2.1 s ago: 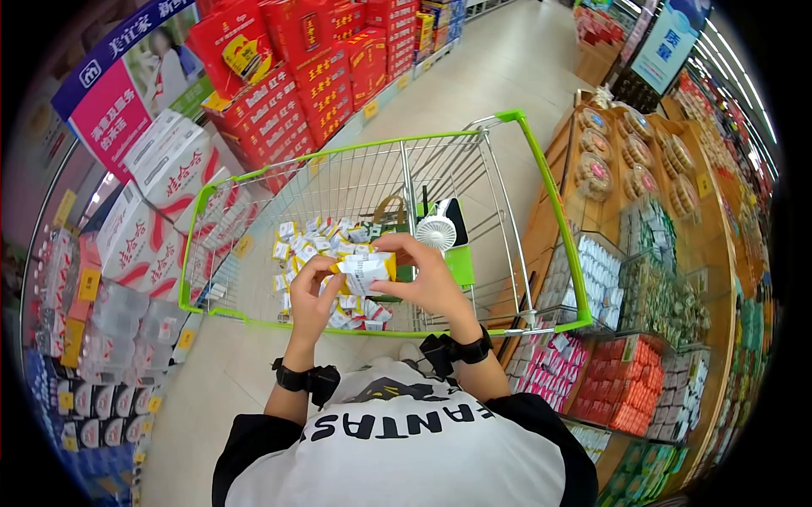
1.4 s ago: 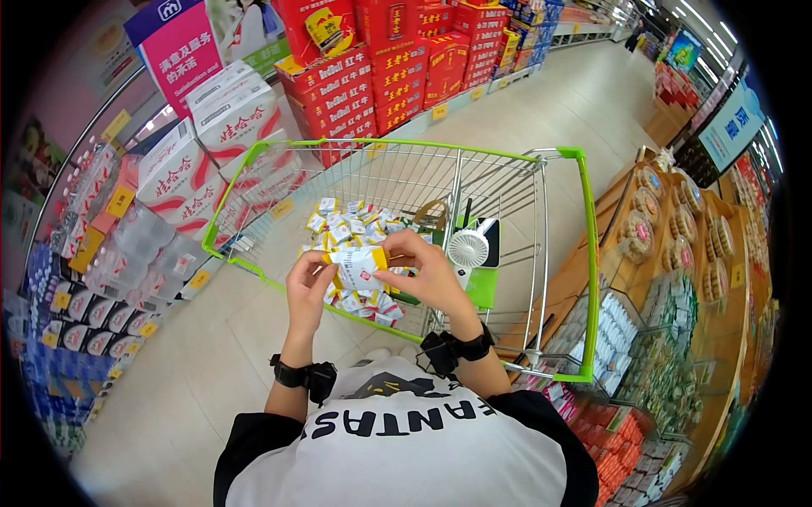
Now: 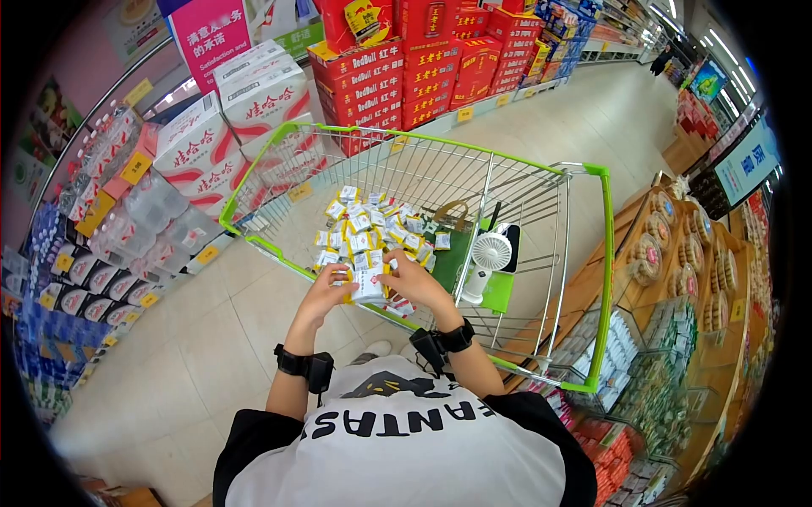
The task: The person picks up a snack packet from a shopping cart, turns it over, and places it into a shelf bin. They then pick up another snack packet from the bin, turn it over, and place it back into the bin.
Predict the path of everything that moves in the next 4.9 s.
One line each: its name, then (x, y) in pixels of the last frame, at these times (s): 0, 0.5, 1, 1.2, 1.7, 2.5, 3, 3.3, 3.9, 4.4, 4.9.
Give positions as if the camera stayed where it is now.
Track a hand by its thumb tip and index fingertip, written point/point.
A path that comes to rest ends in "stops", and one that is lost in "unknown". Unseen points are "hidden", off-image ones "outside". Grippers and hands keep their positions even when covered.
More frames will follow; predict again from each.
white and yellow snack packet: (368, 283) (371, 251) (374, 262) (374, 262) (374, 262) (374, 262) (374, 262) (374, 262) hidden hidden hidden
left hand: (358, 284)/(348, 265) (355, 261)/(346, 242) (344, 262)/(347, 255) (339, 263)/(344, 258) (337, 260)/(342, 258) (406, 293)/(412, 293) (415, 307)/(422, 307) (435, 317)/(442, 319) unknown
right hand: (378, 276)/(388, 260) (375, 255)/(394, 224) (394, 260)/(396, 237) (402, 252)/(400, 238) (395, 257)/(393, 246) (432, 295)/(432, 282) (447, 319)/(448, 310) (475, 359)/(478, 350) (499, 433)/(503, 424) (506, 503)/(512, 498) outside

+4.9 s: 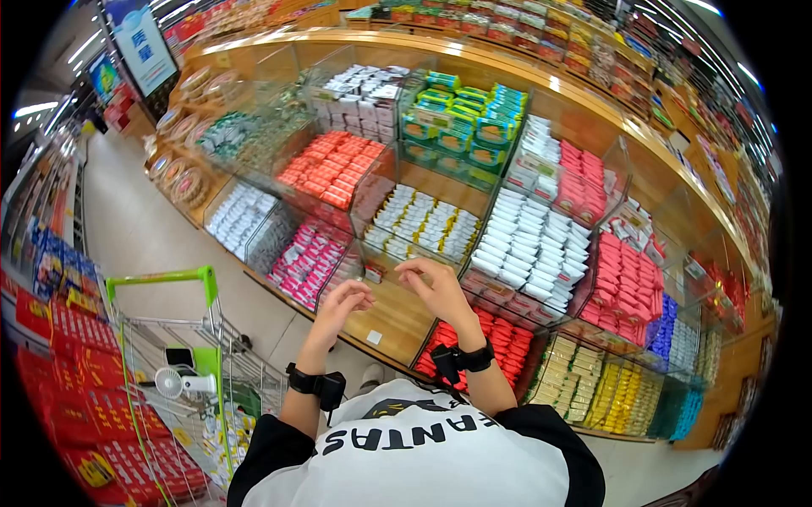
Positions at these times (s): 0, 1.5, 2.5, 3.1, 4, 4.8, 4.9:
left hand: (361, 291)/(368, 287) (426, 205)/(430, 209) (423, 218)/(425, 223) stops
right hand: (410, 273)/(402, 266) (449, 205)/(448, 203) (427, 254)/(433, 257) (424, 261)/(432, 266) (432, 259)/(439, 263) (434, 257)/(437, 256) (436, 253)/(440, 253)

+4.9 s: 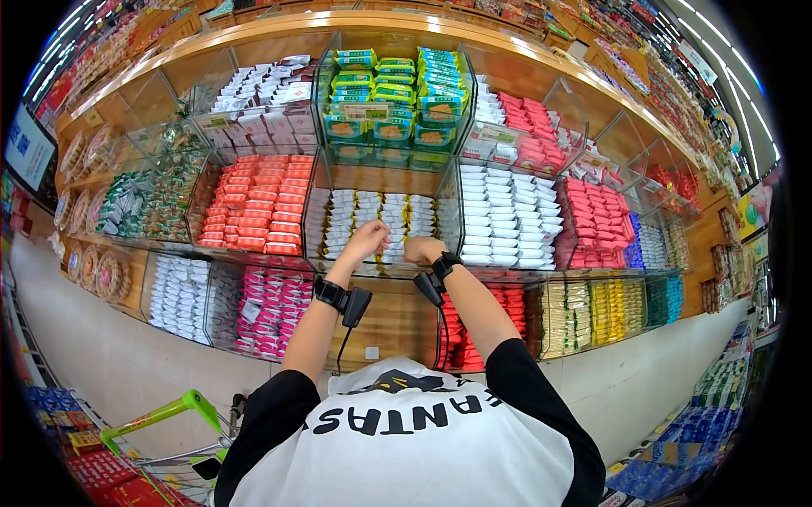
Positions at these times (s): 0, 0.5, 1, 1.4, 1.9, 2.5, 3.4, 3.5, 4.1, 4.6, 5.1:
white and yellow snack packet: hidden (398, 243) (401, 224) (391, 232) (367, 294) (358, 353) (341, 436) (330, 449) outside outside outside
left hand: (385, 227)/(389, 230) (393, 255)/(400, 230) (399, 244)/(398, 225) (390, 246)/(381, 221) (358, 311)/(353, 289) (359, 373)/(349, 360) (349, 450)/(334, 438) (339, 463)/(325, 451) outside outside outside
right hand: (410, 256)/(412, 253) (413, 245)/(407, 249) (407, 229)/(408, 205) (399, 249)/(400, 224) (379, 295)/(375, 274) (368, 349)/(356, 335) (345, 434)/(331, 422) (333, 448)/(319, 436) outside outside outside

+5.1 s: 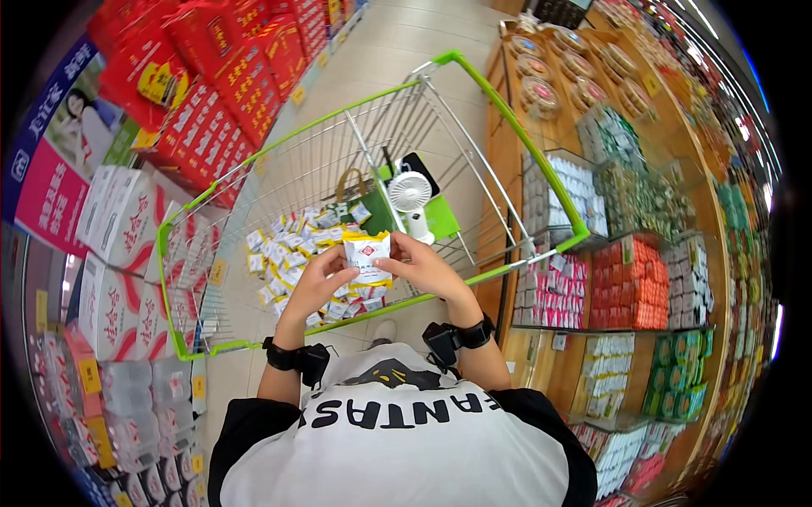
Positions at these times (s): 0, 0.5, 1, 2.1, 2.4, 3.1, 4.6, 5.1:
white and yellow snack packet: (368, 257) (326, 274) (319, 289) hidden hidden hidden hidden hidden
left hand: (355, 268)/(358, 255) (314, 281)/(309, 273) (314, 295)/(306, 294) (323, 276)/(327, 272) (363, 270)/(368, 267) (484, 316)/(490, 314) (578, 387)/(579, 386) (603, 406)/(603, 405)
right hand: (377, 260)/(378, 248) (330, 275)/(347, 265) (321, 291)/(336, 282) (338, 289)/(334, 279) (372, 288)/(367, 276) (601, 340)/(598, 325) (627, 477)/(628, 470) (612, 486)/(612, 479)

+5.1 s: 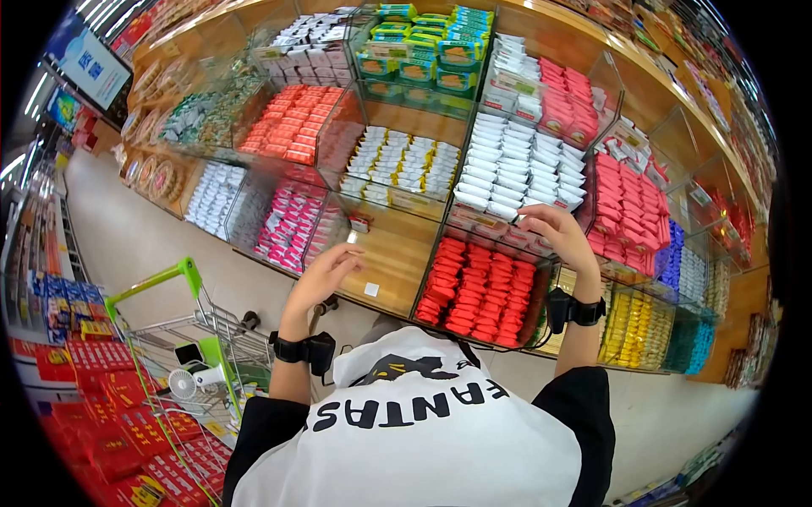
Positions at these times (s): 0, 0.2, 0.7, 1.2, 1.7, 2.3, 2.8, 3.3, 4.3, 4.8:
left hand: (354, 258)/(362, 250) (371, 233)/(380, 226) (382, 158)/(390, 157) (403, 160)/(405, 165) (408, 159)/(406, 169) (416, 162)/(405, 181) (419, 168)/(406, 187) (420, 168)/(408, 187) (420, 168)/(408, 187) (417, 160)/(408, 185)
right hand: (532, 219)/(523, 213) (547, 217)/(538, 209) (488, 158)/(483, 149) (414, 154)/(415, 156) (411, 174)/(417, 184) (402, 169)/(414, 184) (400, 171)/(411, 178) (401, 176)/(415, 181) (407, 185)/(413, 191) (410, 193)/(421, 195)

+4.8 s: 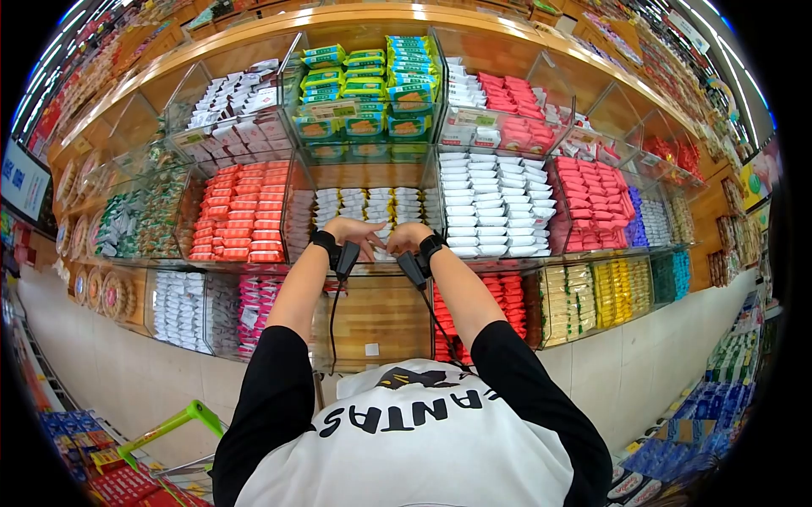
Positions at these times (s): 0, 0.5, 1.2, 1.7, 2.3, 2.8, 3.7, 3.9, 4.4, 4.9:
pair of white and yellow snack packets: hidden (386, 241) (363, 220) (339, 263) (323, 325) (330, 376) (363, 428) (368, 423) (338, 477) outside
left hand: (388, 221)/(381, 244) (401, 225)/(384, 242) (349, 215)/(353, 204) (341, 280)/(310, 245) (301, 320)/(318, 301) (306, 364)/(326, 350) (337, 430)/(338, 405) (358, 431)/(349, 404) (338, 483)/(322, 459) outside/(307, 503)
right hand: (386, 253)/(395, 249) (389, 259)/(393, 250) (361, 237)/(375, 227) (345, 279)/(353, 253) (346, 326)/(343, 307) (348, 358)/(343, 352) (357, 415)/(350, 409) (353, 404)/(345, 401) (318, 471)/(313, 469) outside

